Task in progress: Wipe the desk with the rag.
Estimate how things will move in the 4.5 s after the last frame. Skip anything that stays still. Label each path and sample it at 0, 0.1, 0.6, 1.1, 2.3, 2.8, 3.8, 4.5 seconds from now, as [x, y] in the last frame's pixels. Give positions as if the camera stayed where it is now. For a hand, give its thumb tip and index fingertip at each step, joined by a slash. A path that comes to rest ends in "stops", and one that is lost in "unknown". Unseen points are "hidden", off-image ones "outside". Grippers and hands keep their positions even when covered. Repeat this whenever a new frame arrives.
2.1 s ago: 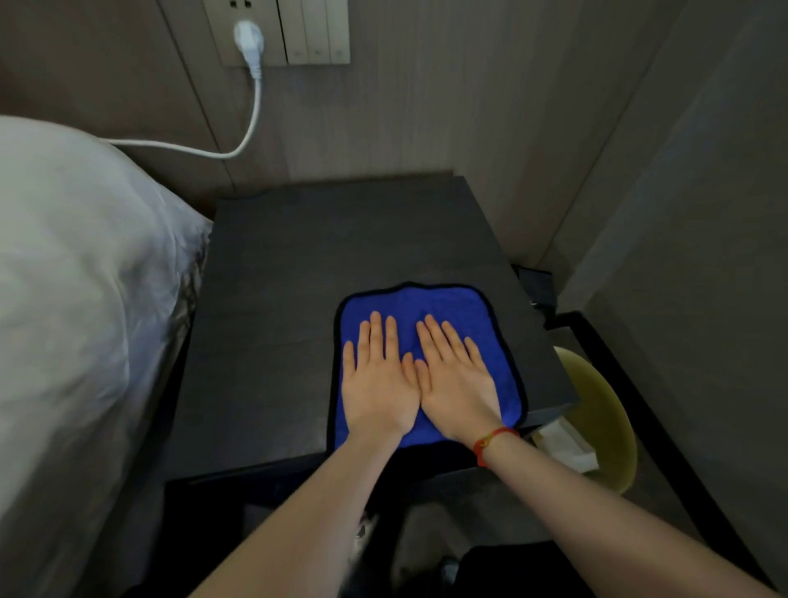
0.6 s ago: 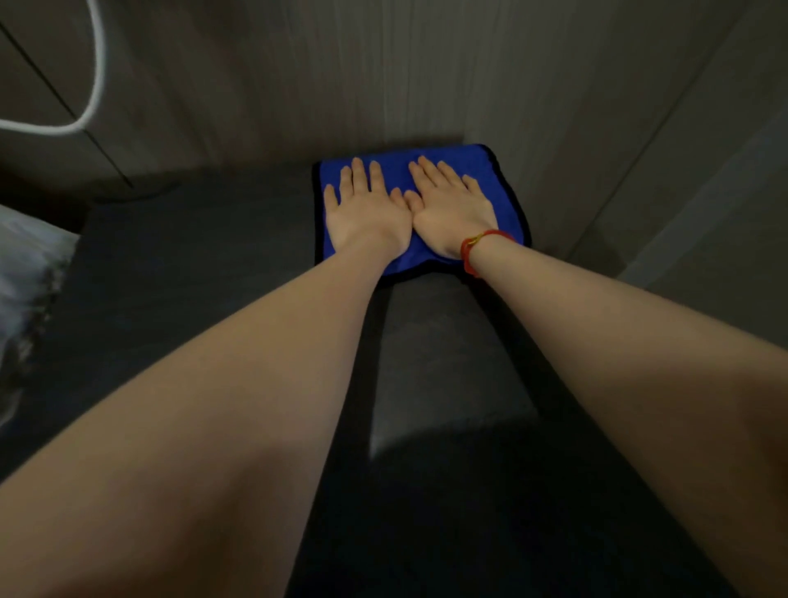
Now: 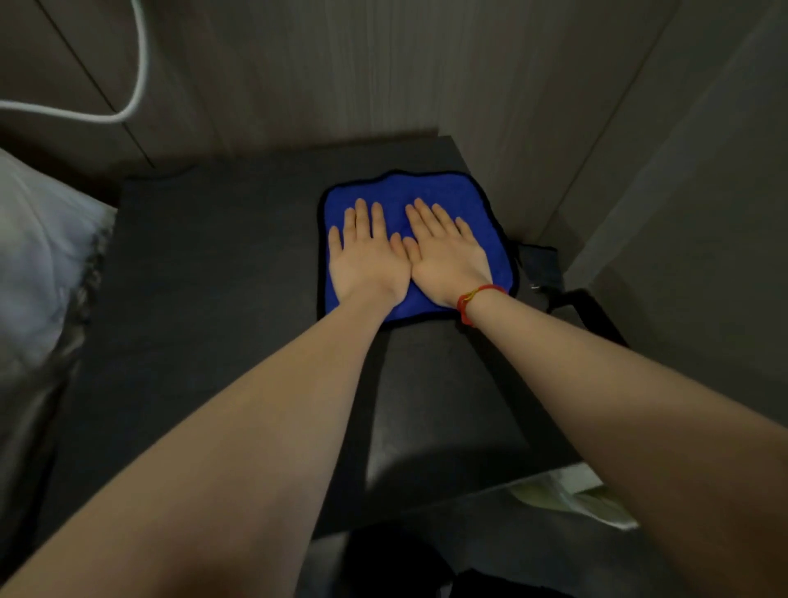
blue rag with black trim: [414, 247] [420, 271] [455, 402] [454, 372] [417, 186] [428, 213] [490, 385] [489, 327]
left hand: [392, 230]/[371, 197] [398, 253]/[375, 218] [431, 376]/[401, 323] [434, 342]/[407, 292] [414, 161]/[396, 136] [431, 200]/[409, 169] [506, 371]/[476, 317] [500, 310]/[477, 264]
right hand: [406, 235]/[411, 202] [411, 259]/[417, 223] [447, 388]/[454, 332] [447, 353]/[454, 303] [424, 163]/[440, 138] [439, 200]/[452, 170] [509, 374]/[523, 319] [504, 310]/[517, 264]

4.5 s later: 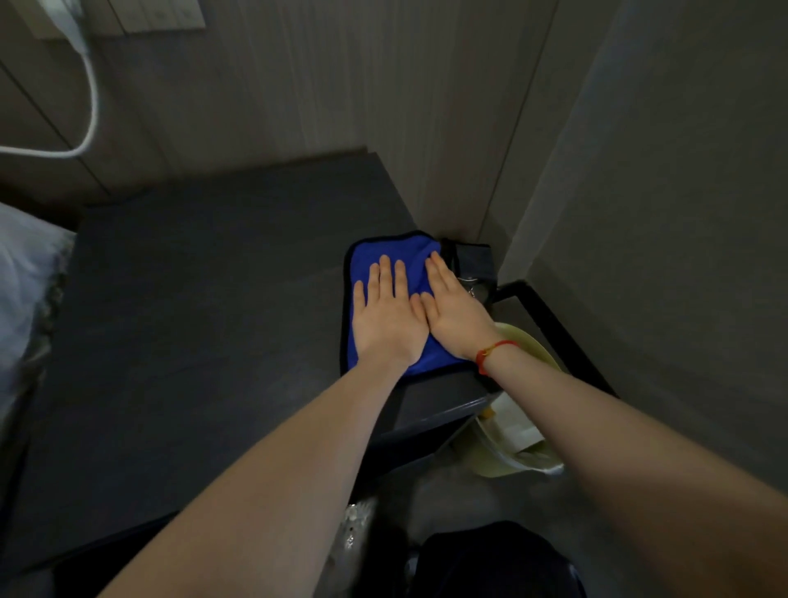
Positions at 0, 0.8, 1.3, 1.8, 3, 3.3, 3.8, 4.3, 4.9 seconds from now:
blue rag with black trim: [409, 306] [429, 383] [409, 387] [294, 423] [144, 477] [179, 389] [281, 304] [372, 256] [382, 253]
left hand: [414, 290]/[395, 255] [453, 390]/[420, 337] [375, 427]/[380, 360] [257, 525]/[251, 436] [59, 509]/[29, 500] [117, 380]/[119, 359] [303, 295]/[321, 294] [347, 241]/[349, 230] [358, 246]/[354, 220]
right hand: [419, 290]/[428, 253] [450, 405]/[462, 339] [453, 443]/[439, 371] [344, 494]/[318, 414] [281, 421]/[271, 410] [295, 292]/[300, 289] [300, 328]/[294, 295] [388, 235]/[388, 248] [397, 250]/[402, 212]

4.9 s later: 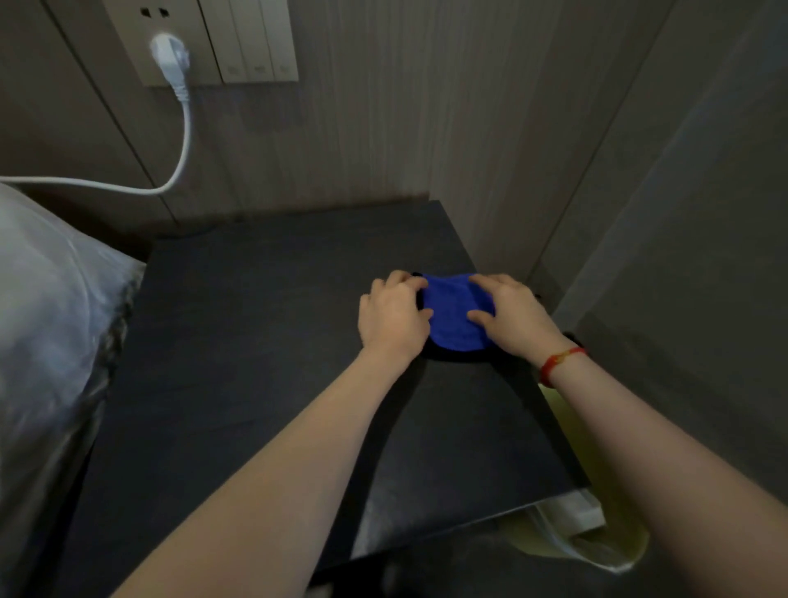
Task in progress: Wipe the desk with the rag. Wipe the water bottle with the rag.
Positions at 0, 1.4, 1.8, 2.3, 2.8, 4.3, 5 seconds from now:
blue rag with black trim: [456, 314] [431, 317] [431, 317] [431, 317] [431, 317] [431, 269] hidden
clear water bottle with green cap: outside outside outside outside [17, 279] [256, 311] [290, 317]
left hand: [427, 302]/[424, 274] outside outside outside outside [192, 319]/[218, 285] [16, 446]/[112, 253]
right hand: [466, 308]/[472, 267] outside outside outside outside [456, 225]/[435, 234] unknown

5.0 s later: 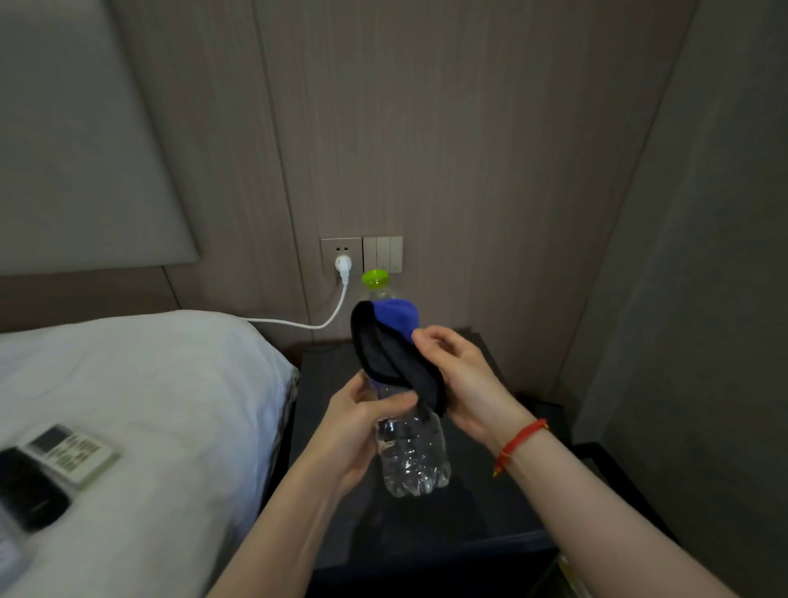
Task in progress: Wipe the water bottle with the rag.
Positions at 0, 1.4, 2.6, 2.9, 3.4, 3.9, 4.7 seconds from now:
blue rag with black trim: [396, 349] [385, 367] [396, 407] [363, 403] [349, 383] [415, 426] [311, 372]
clear water bottle with green cap: [404, 401] [354, 372] [329, 398] [358, 437] [346, 432] [312, 419] [379, 458]
left hand: [417, 404]/[412, 370] [374, 411]/[375, 353] [318, 357]/[358, 360] [354, 377]/[382, 374] [320, 361]/[368, 361] [273, 379]/[323, 376] [299, 374]/[352, 354]
right hand: [414, 330]/[405, 331] [366, 354]/[343, 350] [392, 396]/[389, 359] [353, 390]/[339, 349] [337, 369]/[330, 366] [410, 398]/[401, 392] [330, 389]/[291, 335]

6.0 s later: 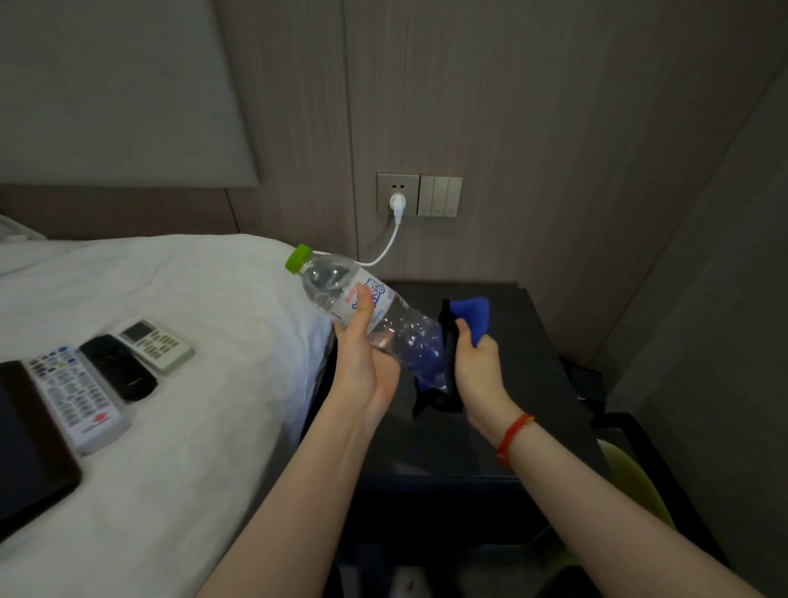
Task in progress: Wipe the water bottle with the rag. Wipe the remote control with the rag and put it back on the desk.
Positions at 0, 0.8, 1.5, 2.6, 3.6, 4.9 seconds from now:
blue rag with black trim: [458, 339] [481, 312] [538, 300] [475, 287] [318, 288] [391, 320]
clear water bottle with green cap: [376, 314] [429, 277] [466, 257] stops
small white remote with display: [154, 344] [154, 344] hidden hidden [141, 337] [383, 285]
left hand: [369, 291]/[379, 290] [447, 264]/[434, 258] [484, 258]/[458, 242] [436, 265]/[438, 253] [179, 347]/[167, 341] [395, 326]/[394, 294]
right hand: [456, 320]/[443, 336] [474, 286]/[463, 298] [557, 277]/[535, 276] [494, 257]/[467, 260] [339, 252]/[309, 254] [375, 299]/[371, 288]

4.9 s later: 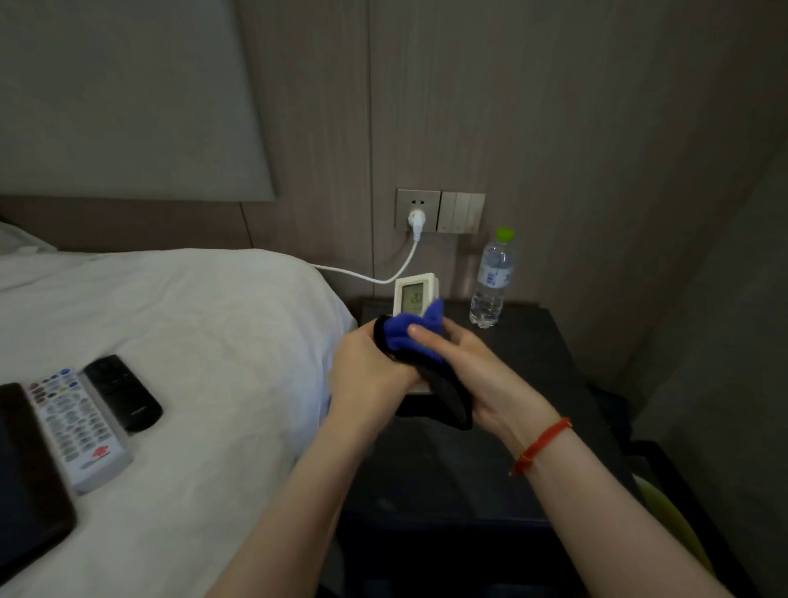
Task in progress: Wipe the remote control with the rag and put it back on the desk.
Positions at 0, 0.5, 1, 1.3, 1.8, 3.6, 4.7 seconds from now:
blue rag with black trim: [421, 351] [434, 321] [449, 327] [445, 333] [453, 347] [438, 385] [460, 391]
small white remote with display: [415, 314] [443, 287] [432, 368] [427, 372] [450, 370] [424, 315] [445, 321]
left hand: [428, 360]/[425, 323] [452, 354]/[434, 313] [462, 385]/[418, 326] [457, 392]/[410, 324] [445, 400]/[429, 338] [432, 342]/[460, 365] [475, 329]/[435, 310]
right hand: [405, 329]/[398, 315] [423, 302]/[415, 301] [449, 296]/[439, 305] [418, 338]/[414, 335] [436, 354]/[437, 347] [439, 384]/[440, 301] [443, 373]/[441, 353]

